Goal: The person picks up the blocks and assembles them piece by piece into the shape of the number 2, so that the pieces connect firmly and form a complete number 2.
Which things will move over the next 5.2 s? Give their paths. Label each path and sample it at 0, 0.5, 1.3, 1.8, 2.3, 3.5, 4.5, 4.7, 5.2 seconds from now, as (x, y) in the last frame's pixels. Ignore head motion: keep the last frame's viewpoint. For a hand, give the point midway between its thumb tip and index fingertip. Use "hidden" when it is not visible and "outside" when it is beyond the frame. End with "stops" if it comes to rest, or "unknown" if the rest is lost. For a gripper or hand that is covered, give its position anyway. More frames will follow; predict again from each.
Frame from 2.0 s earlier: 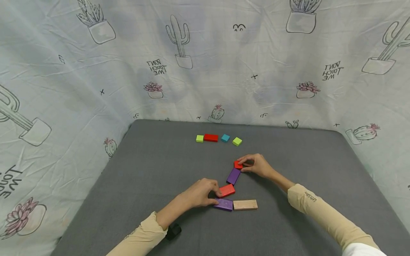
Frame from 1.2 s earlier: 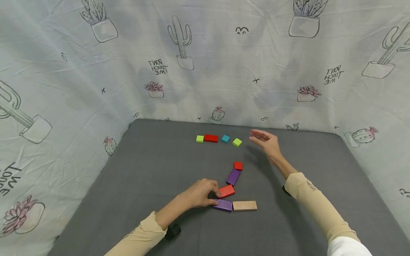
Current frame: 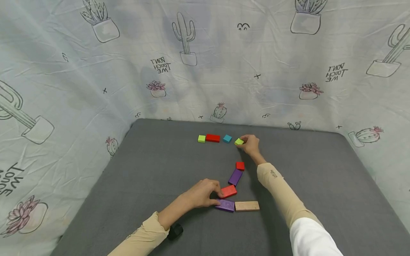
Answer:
lime green square block: (239, 142) (245, 137) (243, 140) (242, 146) (240, 153) (236, 154) stops
right hand: (239, 142) (244, 138) (242, 141) (241, 147) (239, 156) (236, 157) (231, 128) (226, 133) (225, 137)

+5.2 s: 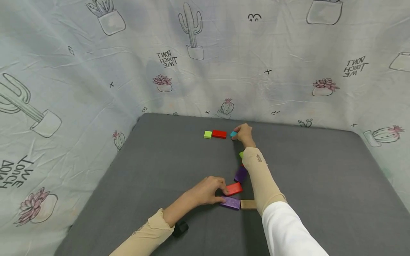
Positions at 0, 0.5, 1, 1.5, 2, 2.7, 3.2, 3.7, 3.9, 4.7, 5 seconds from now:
teal square block: (234, 134) (241, 127) (245, 124) (239, 125) (235, 134) (238, 142) (237, 146) (237, 148) stops
right hand: (233, 135) (239, 127) (243, 124) (237, 126) (232, 135) (236, 143) (235, 146) (235, 148) (235, 148) (231, 136) (226, 130)

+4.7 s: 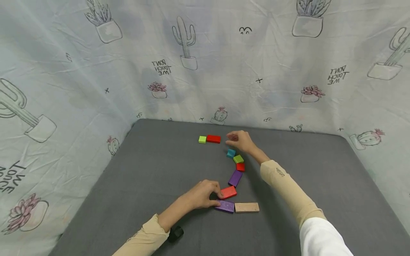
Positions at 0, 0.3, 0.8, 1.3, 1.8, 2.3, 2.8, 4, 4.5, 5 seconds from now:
red rectangular block: (213, 139) (213, 139) (213, 139) (222, 133) (219, 140) (216, 147) (218, 152) (219, 155) stops
right hand: (225, 140) (220, 134) (215, 141) (224, 135) (221, 141) (219, 148) (220, 152) (221, 156) stops

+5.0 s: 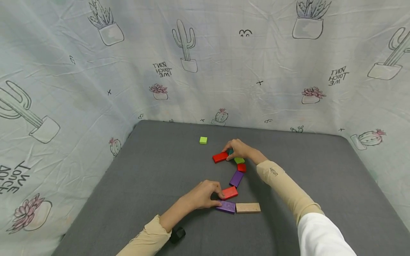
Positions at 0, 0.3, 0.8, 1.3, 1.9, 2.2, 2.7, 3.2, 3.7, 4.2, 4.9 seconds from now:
lime green square block: (203, 140) (203, 140) (203, 140) (203, 140) (202, 140) (203, 140) (206, 132) (204, 132) (210, 138) (212, 154) (216, 162)
right hand: (222, 157) (223, 156) (213, 136) (204, 133) (203, 142) (202, 142) (205, 134) (204, 134) (211, 141) (213, 156) (216, 163)

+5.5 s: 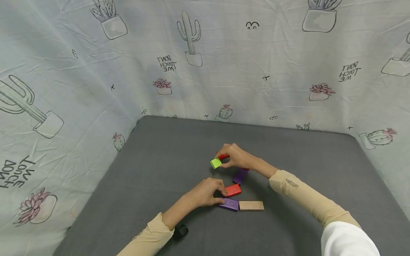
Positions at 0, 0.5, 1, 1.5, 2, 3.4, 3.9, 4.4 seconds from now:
right hand: (215, 163) (214, 165) (214, 164) (213, 162) (213, 161) (213, 157) (230, 150) (252, 156)

